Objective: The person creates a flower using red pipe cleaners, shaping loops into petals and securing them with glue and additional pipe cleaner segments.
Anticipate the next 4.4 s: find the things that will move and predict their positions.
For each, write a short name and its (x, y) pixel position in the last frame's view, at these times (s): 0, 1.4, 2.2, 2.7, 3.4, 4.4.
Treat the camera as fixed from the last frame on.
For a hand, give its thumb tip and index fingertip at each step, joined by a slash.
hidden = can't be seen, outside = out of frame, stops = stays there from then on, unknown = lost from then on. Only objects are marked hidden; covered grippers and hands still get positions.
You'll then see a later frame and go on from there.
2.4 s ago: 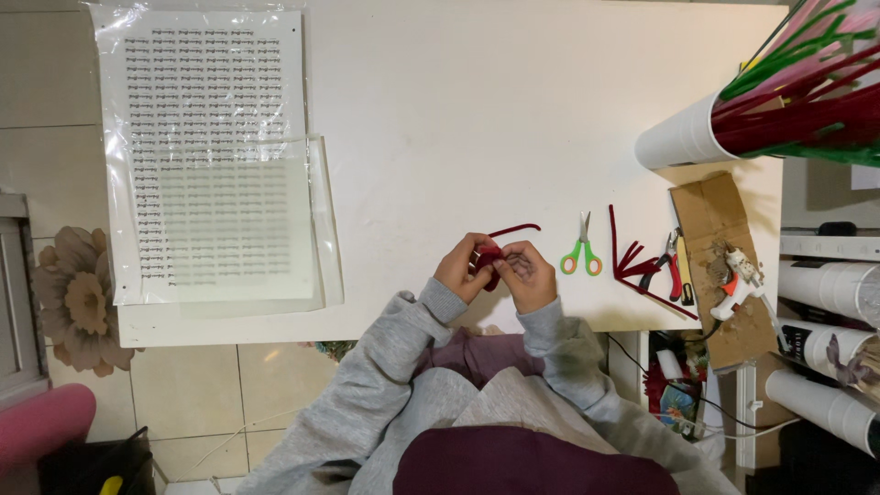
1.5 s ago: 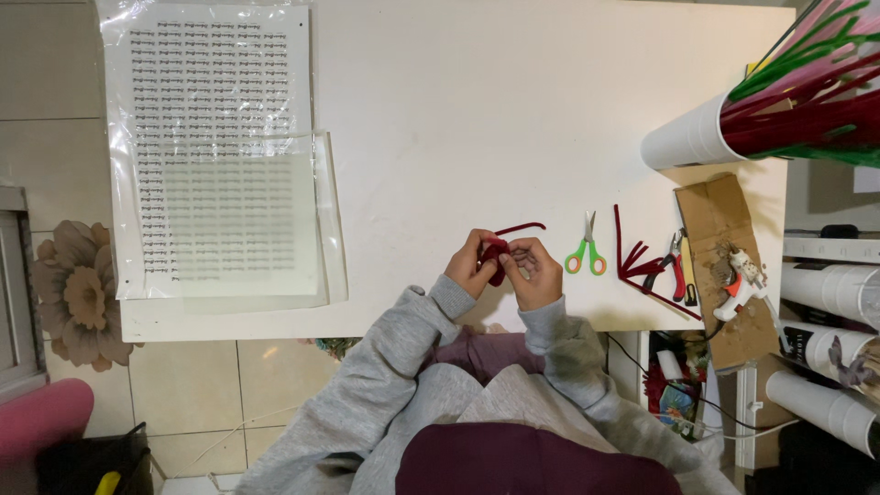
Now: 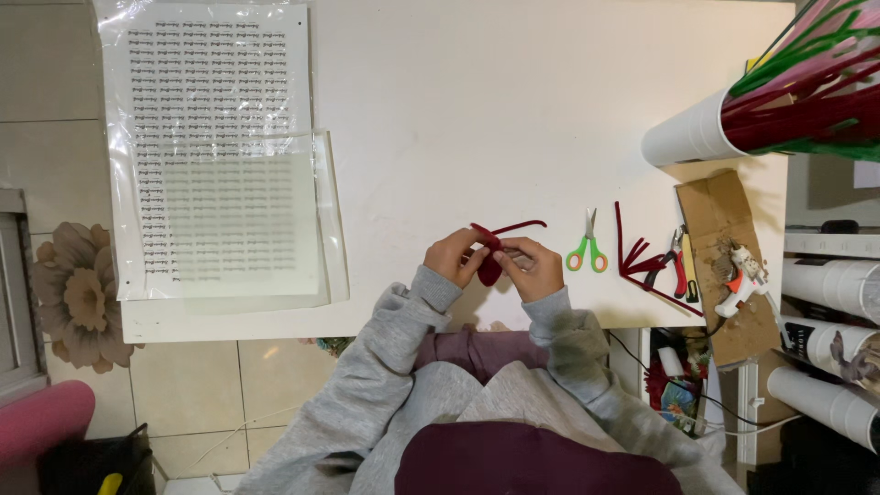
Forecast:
red pipe cleaner petal: (490, 264) (497, 269) (492, 254) (495, 249) (502, 258) (513, 259)
left hand: (488, 247)/(487, 238) (496, 252)/(487, 252) (489, 244)/(494, 238) (492, 235)/(491, 227) (494, 247)/(501, 239) (508, 271)/(505, 261)
right hand: (495, 253)/(497, 243) (502, 253)/(503, 250) (483, 267)/(482, 268) (486, 260)/(483, 268) (492, 259)/(490, 263) (511, 265)/(512, 258)

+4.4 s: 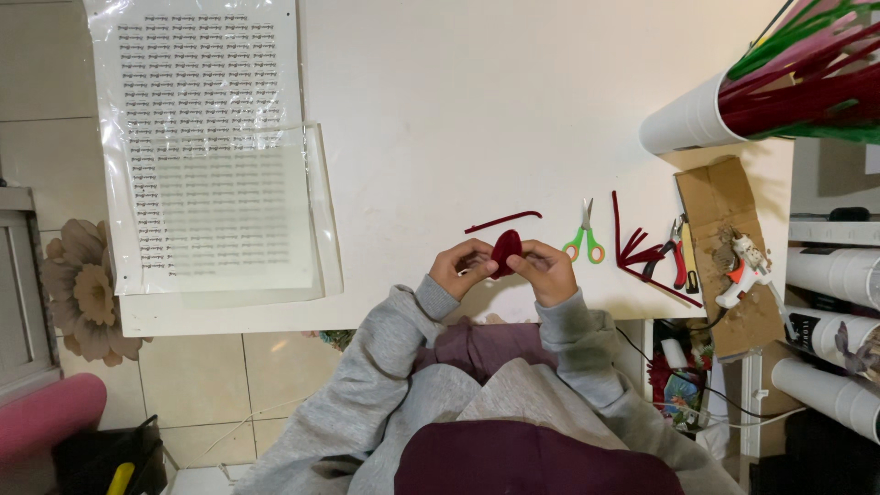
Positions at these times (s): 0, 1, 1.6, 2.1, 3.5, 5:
left hand: (500, 264)/(498, 253) (496, 263)/(500, 241) (492, 245)/(502, 240) (474, 231)/(486, 225) (477, 230)/(500, 223) (491, 239)/(494, 217)
right hand: (505, 257)/(506, 250) (511, 246)/(508, 254) (498, 253)/(499, 269) (494, 263)/(483, 256) (485, 276)/(480, 267) (501, 257)/(500, 244)

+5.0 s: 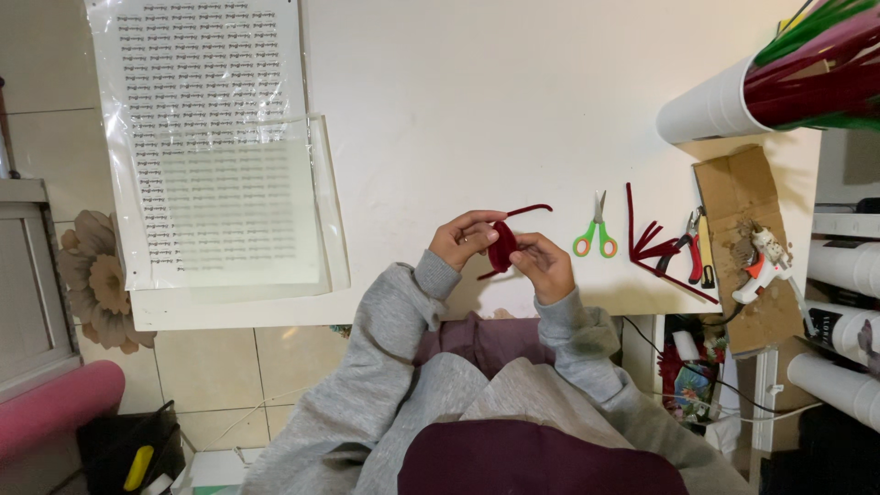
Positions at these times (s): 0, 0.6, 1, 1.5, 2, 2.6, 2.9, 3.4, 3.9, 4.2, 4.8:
left hand: (499, 236)/(502, 213) (503, 248)/(505, 209) (507, 254)/(508, 219) (508, 254)/(505, 211) (501, 256)/(504, 214) (499, 254)/(505, 217) (504, 250)/(502, 215) (502, 251)/(497, 217) (500, 251)/(498, 220) (501, 247)/(495, 216) (495, 234)/(485, 215)
right hand: (508, 254)/(508, 239) (514, 253)/(516, 245) (506, 258)/(511, 249) (510, 258)/(510, 251) (512, 261)/(506, 254) (508, 264)/(505, 256) (501, 262)/(502, 256) (505, 260)/(512, 258) (497, 276)/(507, 265) (493, 275)/(502, 260) (489, 278)/(495, 260)

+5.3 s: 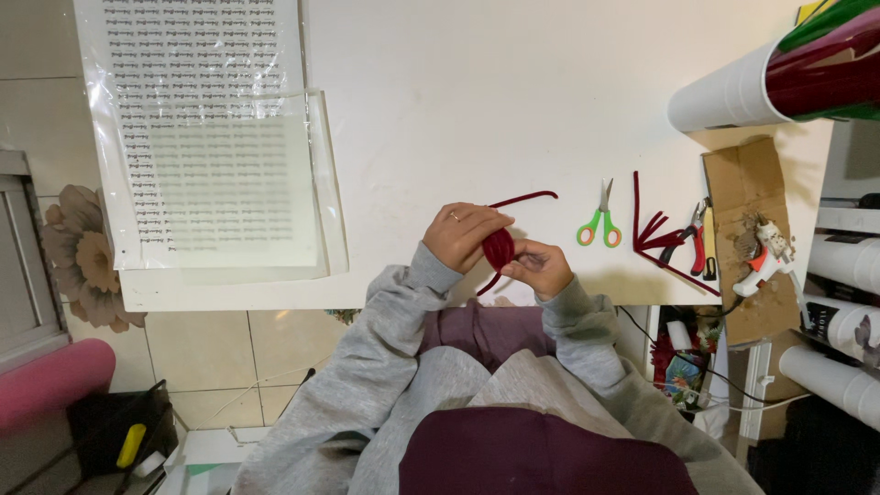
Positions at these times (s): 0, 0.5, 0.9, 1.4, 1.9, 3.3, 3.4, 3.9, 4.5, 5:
left hand: (497, 234)/(509, 219) (485, 229)/(499, 221) (496, 234)/(515, 216) (499, 249)/(504, 238) (502, 243)/(494, 246) (500, 239)/(495, 232) (499, 241)/(493, 235) (497, 243)/(495, 238) (501, 245)/(496, 242) (502, 251)/(497, 238)
right hand: (497, 268)/(500, 258) (496, 268)/(497, 259) (498, 274)/(503, 267) (510, 245)/(511, 242) (513, 236)/(517, 235) (513, 234)/(514, 231) (514, 234)/(515, 231) (508, 240)/(510, 235) stops

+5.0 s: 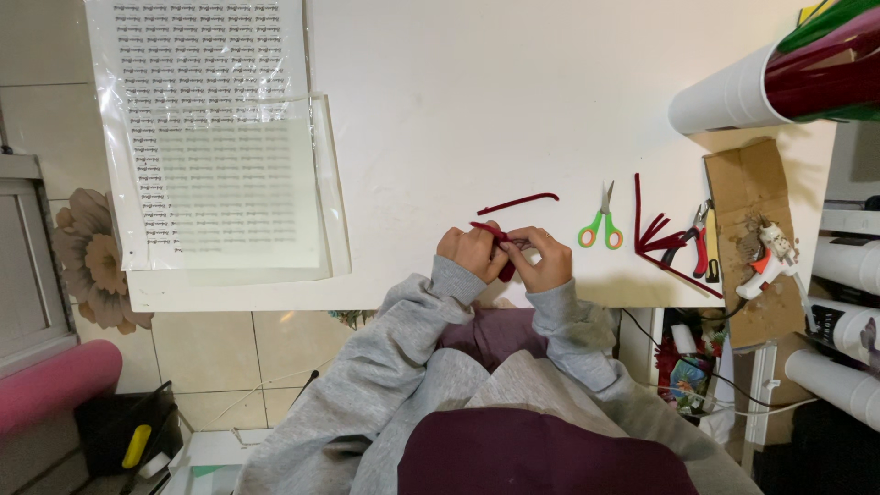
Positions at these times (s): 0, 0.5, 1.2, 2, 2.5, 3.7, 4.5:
red pipe cleaner petal: (505, 261) (504, 258) (516, 258) (513, 242) (525, 254) (523, 256) (507, 236)
left hand: (500, 252)/(495, 239) (497, 243)/(498, 235) (512, 245)/(505, 238) (506, 239)/(514, 225) (519, 250)/(528, 240) (527, 246)/(533, 240) (494, 225)/(503, 205)
right hand: (503, 244)/(506, 238) (507, 242)/(511, 233) (511, 236)/(510, 226) (517, 253)/(520, 234) (531, 263)/(526, 254) (542, 263)/(524, 257) (524, 259)/(522, 250)

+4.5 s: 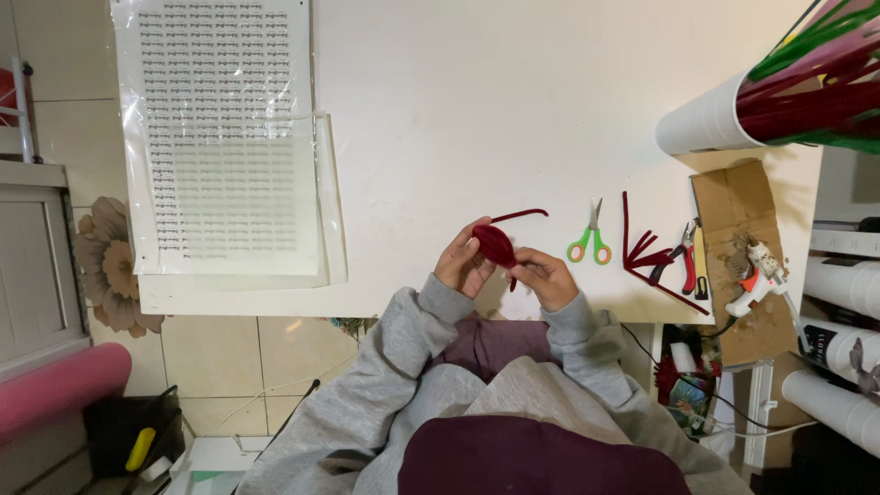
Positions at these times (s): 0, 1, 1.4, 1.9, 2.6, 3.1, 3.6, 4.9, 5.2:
left hand: (480, 236)/(491, 217) (494, 249)/(501, 222) (512, 262)/(507, 231) (497, 246)/(497, 237) (491, 240)/(497, 222) (487, 235)/(503, 229) (487, 226)/(492, 217) (487, 252)/(484, 245) (484, 254)/(481, 251)
right hand: (512, 269)/(510, 261) (516, 253)/(519, 251) (520, 250)/(524, 248) (512, 259)/(506, 245) (509, 258)/(513, 246) (501, 263)/(508, 247) (514, 249)/(512, 234) (498, 237)/(502, 230) (486, 239)/(496, 220)

